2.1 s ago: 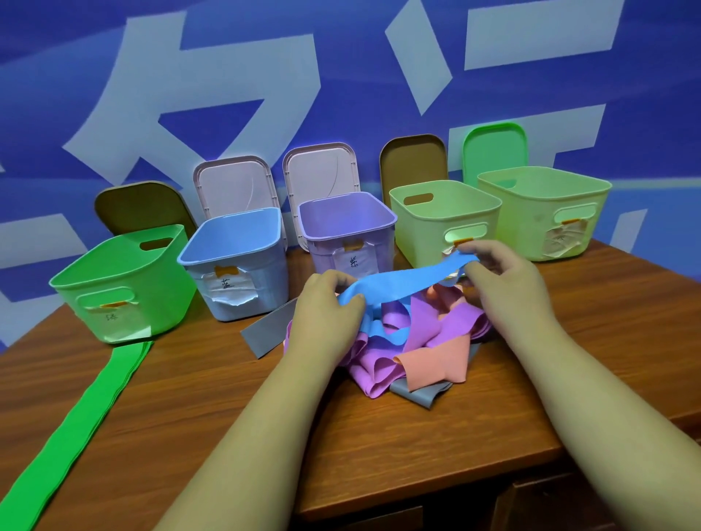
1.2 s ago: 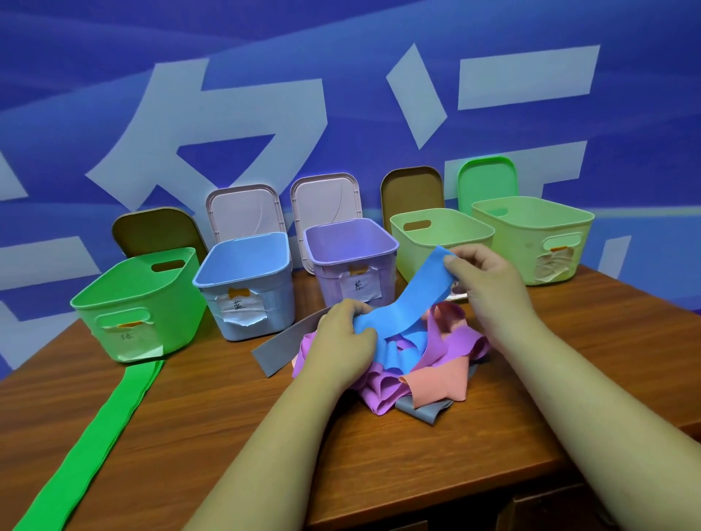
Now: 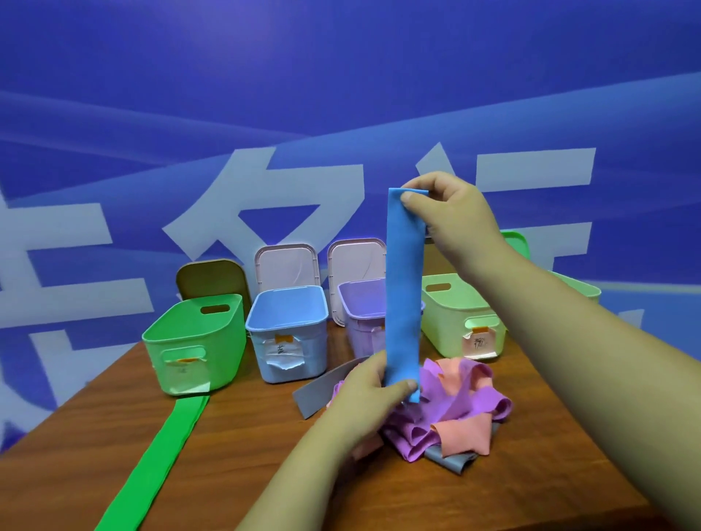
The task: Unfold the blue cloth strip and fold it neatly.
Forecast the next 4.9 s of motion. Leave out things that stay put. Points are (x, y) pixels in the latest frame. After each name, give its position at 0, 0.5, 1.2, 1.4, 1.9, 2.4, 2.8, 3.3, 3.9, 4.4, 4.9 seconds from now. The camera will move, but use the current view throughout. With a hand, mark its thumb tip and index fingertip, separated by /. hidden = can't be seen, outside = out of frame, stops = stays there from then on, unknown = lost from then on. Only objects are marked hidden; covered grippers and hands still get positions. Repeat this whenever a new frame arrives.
blue cloth strip: (404, 293) (283, 395) (252, 464) (252, 466) (265, 459) stops
blue cloth strip: hidden (399, 390) (399, 390) (399, 390) (399, 390) (399, 390) (409, 377) (410, 354) (418, 366) (412, 359) (438, 343)
left hand: (412, 386)/(416, 368) (249, 496)/(232, 485) outside/(217, 522) (223, 530)/(213, 528) (299, 463)/(307, 474) (407, 382)/(411, 373) (392, 382)/(392, 376) (399, 339)/(405, 331) (403, 341)/(412, 336) (395, 337)/(407, 339) (429, 351)/(424, 345)
right hand: (410, 197)/(404, 194) (311, 288)/(307, 286) (270, 373)/(267, 373) (272, 381)/(269, 377) (331, 354)/(319, 355) (433, 382)/(422, 382) (427, 377)/(444, 391) (431, 377)/(442, 345) (441, 385)/(431, 350) (430, 371)/(428, 358) (475, 312)/(473, 315)

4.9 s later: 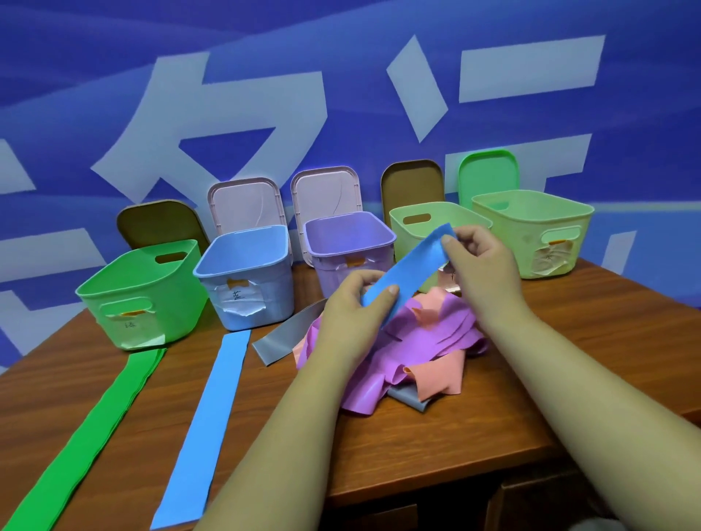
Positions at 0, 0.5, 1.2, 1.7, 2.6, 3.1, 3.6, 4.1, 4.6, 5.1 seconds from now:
blue cloth strip: (403, 276) (406, 238) (351, 223) (255, 326) (208, 401) (212, 408) (213, 414) stops
left hand: (393, 285)/(388, 279) (382, 301)/(379, 282) (312, 313)/(317, 296) (224, 467)/(214, 448) (162, 515)/(154, 512) (165, 522)/(163, 515) (166, 525)/(169, 507) (169, 526)/(172, 504) (296, 397)/(305, 395) (375, 322)/(381, 314)
right hand: (447, 239)/(444, 242) (449, 157)/(442, 155) (394, 116)/(390, 118) (287, 227)/(286, 228) (229, 319)/(231, 324) (231, 324)/(236, 321) (233, 328)/(236, 320) (241, 326)/(237, 339) (353, 292)/(349, 298) (406, 328)/(407, 324)

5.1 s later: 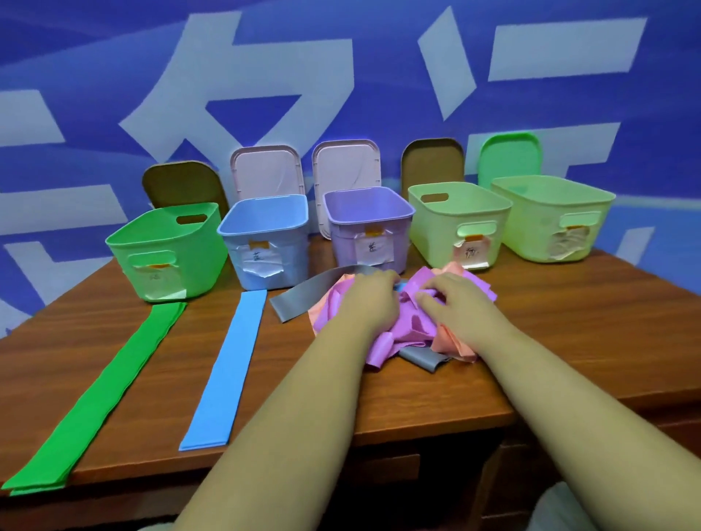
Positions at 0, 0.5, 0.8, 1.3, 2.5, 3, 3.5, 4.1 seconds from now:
blue cloth strip: (400, 287) (395, 288) (400, 279) (413, 281) (418, 280) (419, 278) (411, 282) (415, 286)
left hand: (390, 291)/(395, 284) (395, 289)/(394, 292) (398, 282)/(394, 281) (398, 267)/(393, 271) (401, 278)/(411, 253) (402, 269)/(412, 248) (392, 260)/(407, 243) (396, 273)/(407, 246)
right hand: (420, 297)/(420, 295) (416, 300)/(431, 295) (428, 292)/(416, 275) (430, 290)/(449, 302) (423, 276)/(424, 264) (424, 288)/(428, 253) (426, 280)/(425, 278) (435, 278)/(428, 273)

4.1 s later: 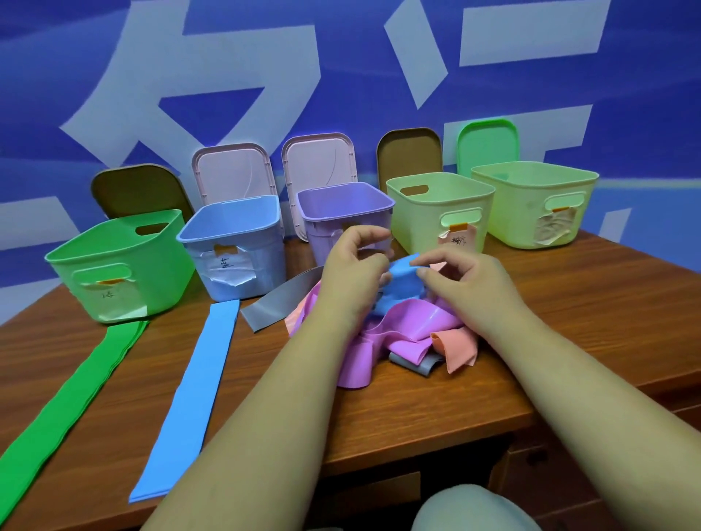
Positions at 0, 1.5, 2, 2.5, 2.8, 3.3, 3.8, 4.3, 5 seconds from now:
blue cloth strip: (401, 282) (413, 278) (413, 283) (420, 265) (409, 236) (390, 197) (419, 144) (403, 159) (231, 311)
left hand: (378, 270)/(388, 239) (382, 281)/(406, 265) (374, 261)/(396, 244) (410, 259)/(399, 239) (403, 255)/(398, 244) (381, 228)/(388, 243) (436, 228)/(410, 228) (391, 285)/(379, 265) (180, 482)/(169, 471)
right hand: (422, 272)/(413, 266) (423, 272)/(414, 242) (434, 249)/(421, 241) (425, 235)/(422, 232) (416, 168)/(410, 165) (398, 70)/(391, 74) outside outside (260, 194)/(255, 196)

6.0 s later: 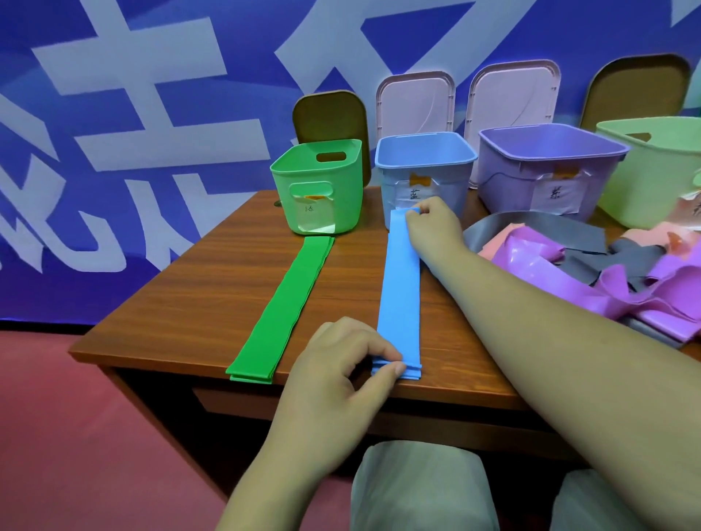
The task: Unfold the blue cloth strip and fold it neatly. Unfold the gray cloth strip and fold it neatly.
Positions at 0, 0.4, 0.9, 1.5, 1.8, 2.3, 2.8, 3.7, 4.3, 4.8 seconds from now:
blue cloth strip: (401, 289) (403, 294) (402, 298) (394, 264) stops
gray cloth strip: (531, 224) (531, 224) (531, 224) (531, 224) (531, 224) (531, 224) (531, 224) (532, 228) outside outside
left hand: (396, 366)/(397, 363) (396, 370)/(395, 365) (398, 372)/(395, 367) (479, 304)/(493, 303) (653, 242)/(671, 248) (687, 262)/(666, 251) (653, 248)/(663, 238) (559, 228)/(548, 220) (665, 170)/(647, 183) outside
right hand: (419, 213)/(415, 213) (411, 223)/(407, 222) (428, 211)/(418, 214) (551, 170)/(535, 175) outside outside outside outside outside outside

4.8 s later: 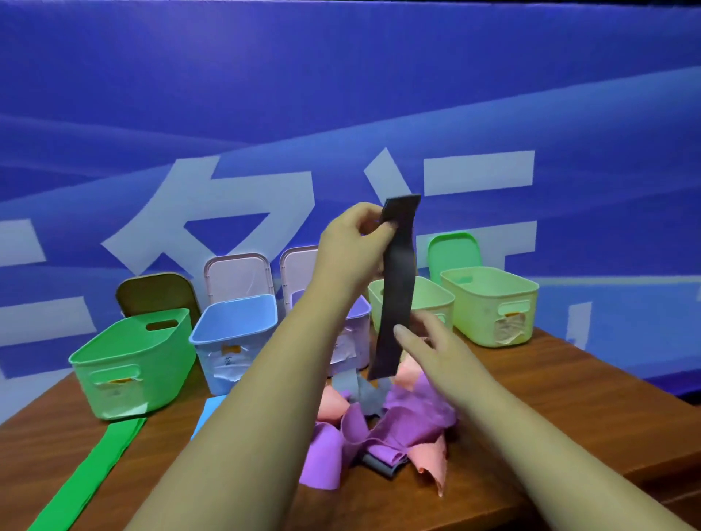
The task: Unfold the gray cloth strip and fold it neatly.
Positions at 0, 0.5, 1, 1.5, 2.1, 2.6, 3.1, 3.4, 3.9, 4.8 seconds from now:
gray cloth strip: (396, 285) (504, 327) (582, 390) (578, 395) (544, 370) (587, 406) stops
gray cloth strip: (361, 391) (361, 391) (361, 391) (361, 391) (361, 391) (361, 391) (360, 387) (365, 366) (371, 374) (359, 319)
left hand: (392, 223)/(392, 226) (448, 258)/(453, 252) (517, 345)/(523, 344) (522, 362)/(508, 345) (502, 309)/(506, 309) (345, 364)/(344, 374) (339, 385)/(336, 369) (341, 337)/(346, 323) (373, 350)/(370, 328) (348, 222)/(355, 220)
right hand: (395, 329)/(395, 320) (507, 342)/(508, 357) (608, 389)/(608, 403) (614, 399)/(616, 405) (556, 377)/(562, 383) (419, 372)/(420, 383) (395, 396)/(387, 393) (399, 391)/(391, 388) (394, 393)/(385, 378) (397, 382)/(405, 359)

